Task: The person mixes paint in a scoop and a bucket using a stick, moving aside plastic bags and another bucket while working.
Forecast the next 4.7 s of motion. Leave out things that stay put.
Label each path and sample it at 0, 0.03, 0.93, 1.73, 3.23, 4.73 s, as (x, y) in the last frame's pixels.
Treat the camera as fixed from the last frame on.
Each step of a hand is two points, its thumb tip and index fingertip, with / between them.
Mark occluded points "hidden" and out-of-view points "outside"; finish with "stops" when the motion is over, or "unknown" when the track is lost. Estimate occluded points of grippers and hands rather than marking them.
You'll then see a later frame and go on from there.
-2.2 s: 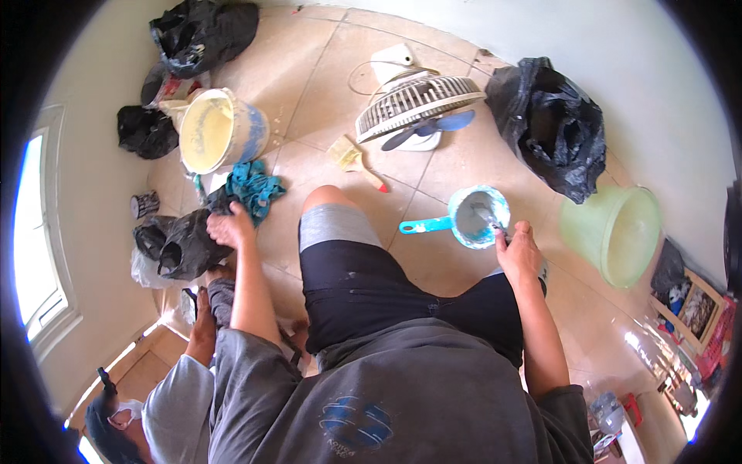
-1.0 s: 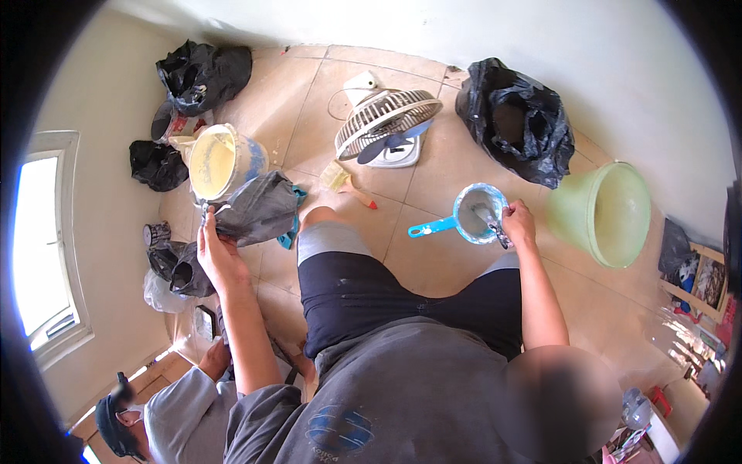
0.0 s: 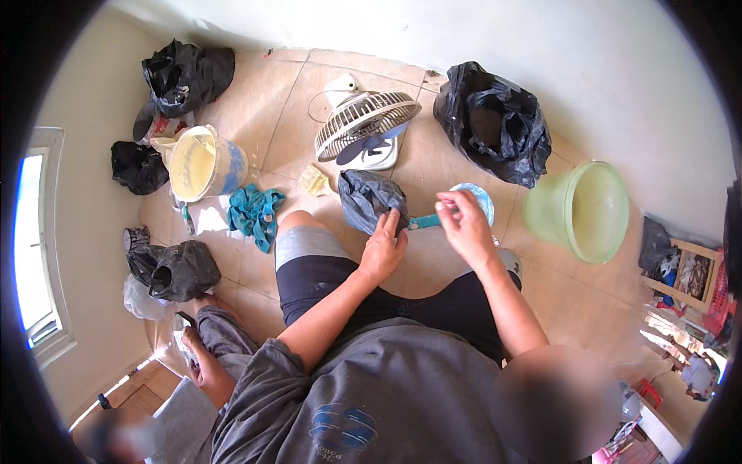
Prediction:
small dark grey plastic bag: (369, 200) (370, 199) (374, 201) (365, 196) (383, 198) (383, 196)
blue and white powder packet: hidden hidden hidden (363, 187) (375, 204) (382, 207)
left hand: (404, 233)/(396, 211) (405, 235)/(399, 215) (366, 219)/(360, 201) (356, 200)/(352, 199) (361, 201)/(354, 200) (371, 217)/(362, 211)
right hand: (439, 205)/(441, 198) (427, 205)/(429, 197) (408, 193)/(411, 182) (379, 218)/(376, 212) (396, 218)/(396, 207) (403, 218)/(406, 204)

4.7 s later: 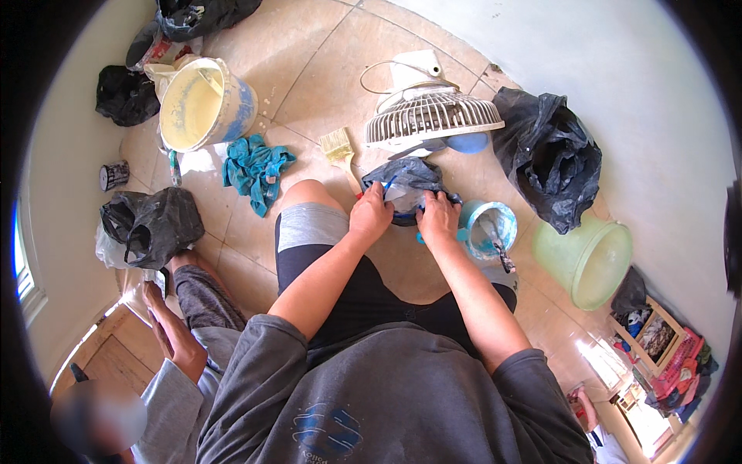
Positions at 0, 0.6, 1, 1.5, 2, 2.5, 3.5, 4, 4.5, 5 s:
small dark grey plastic bag: (408, 186) (411, 184) (416, 178) (418, 181) (427, 180) (389, 218) stops
blue and white powder packet: (401, 194) (405, 192) (401, 183) (400, 184) (401, 194) (419, 206) (477, 254) (469, 278) (475, 303) (473, 299)
left hand: (388, 204)/(379, 193) (390, 198)/(381, 182) (405, 209)/(401, 202) (406, 191)/(397, 191) (397, 180)/(391, 182) (412, 214)/(408, 207) (490, 274)/(493, 247) (475, 276)/(469, 227) (487, 294)/(482, 263) (484, 285)/(478, 264)
right hand: (420, 211)/(427, 197) (428, 200)/(433, 187) (429, 194)/(434, 186) (424, 198)/(420, 194) (421, 218)/(417, 208) (433, 207)/(441, 184) (471, 266)/(479, 235) (494, 272)/(491, 249) (489, 273)/(484, 264) (482, 266)/(476, 260)

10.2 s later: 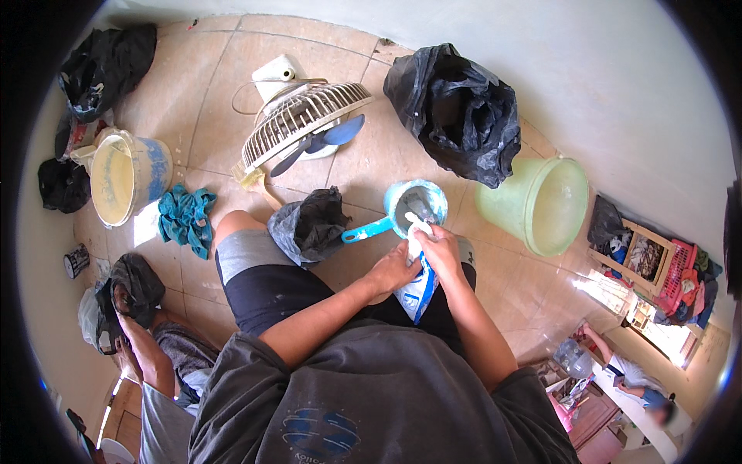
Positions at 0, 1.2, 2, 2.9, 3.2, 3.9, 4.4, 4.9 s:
blue and white powder packet: (419, 275) (422, 258) (423, 244) (260, 276) (181, 243) (196, 184) (194, 171) (194, 171)
left hand: (419, 260)/(404, 240) (409, 255)/(397, 234) (394, 258)/(392, 258) (194, 292)/(203, 278) (143, 251)/(148, 232) (171, 167)/(183, 168) (170, 169)/(160, 160) (475, 104)/(408, 44)
right hand: (416, 231)/(418, 228) (433, 235)/(437, 227) (437, 246)/(454, 221) (301, 355)/(289, 227) (214, 282)/(189, 229) (261, 241)/(259, 215) (492, 126)/(531, 138) (476, 136)/(494, 142)

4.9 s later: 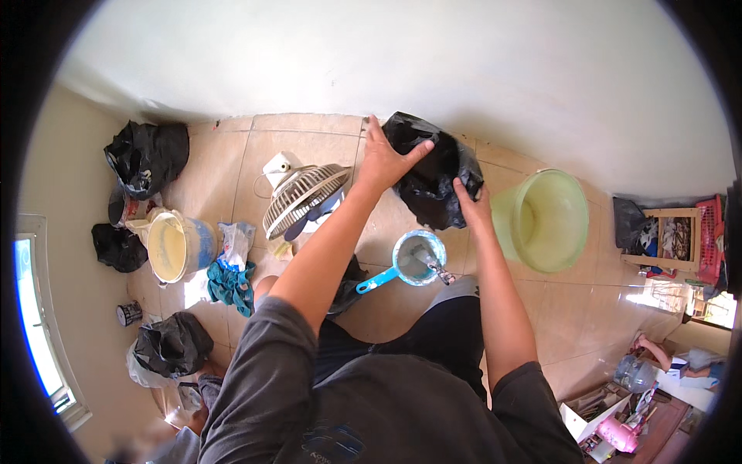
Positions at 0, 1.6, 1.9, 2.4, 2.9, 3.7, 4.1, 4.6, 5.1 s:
large black plastic bag: (431, 171) (132, 314) (189, 356) (223, 361) stops
metal stirring tool with dark handle: (436, 267) (436, 267) (436, 267) (429, 269) (428, 269) (414, 273) (423, 266) (418, 267) (422, 262)
left hand: (431, 153)/(371, 122) (97, 297)/(92, 285) (154, 359)/(153, 352) (173, 319)/(148, 312) (397, 288)/(388, 265) (394, 285)/(388, 268) stops
right hand: (452, 181)/(478, 181) (490, 233)/(485, 223) (471, 244)/(470, 236) (431, 283)/(443, 266) (432, 272)/(435, 268) (420, 275)/(424, 270) (422, 271)/(427, 268) (423, 261)/(427, 272) (420, 261)/(425, 270)

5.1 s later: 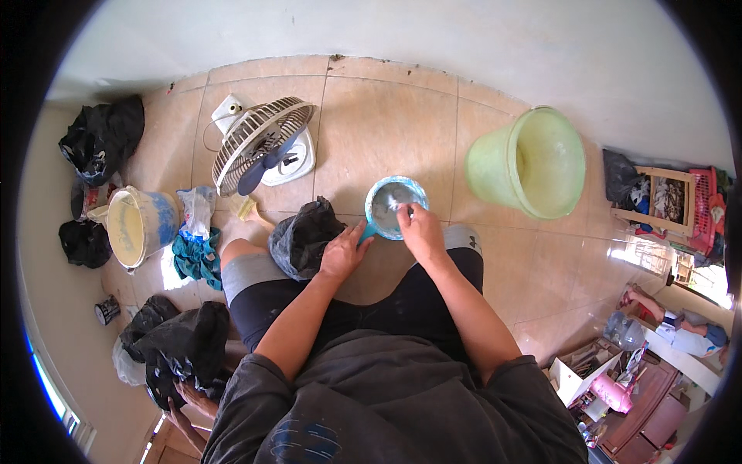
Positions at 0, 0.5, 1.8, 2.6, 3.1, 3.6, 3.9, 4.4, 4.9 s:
metal stirring tool with dark handle: (403, 209) (410, 214) (411, 216) (407, 204) (388, 220) (408, 209) (402, 220) (405, 201) (389, 213)
right hand: (402, 208)/(408, 217) (405, 216)/(415, 225) (405, 220)/(415, 225) (402, 212)/(411, 215) (394, 220)/(404, 226) (403, 218)/(413, 222) (399, 223)/(409, 227) (404, 206)/(414, 212) (392, 216)/(399, 216)

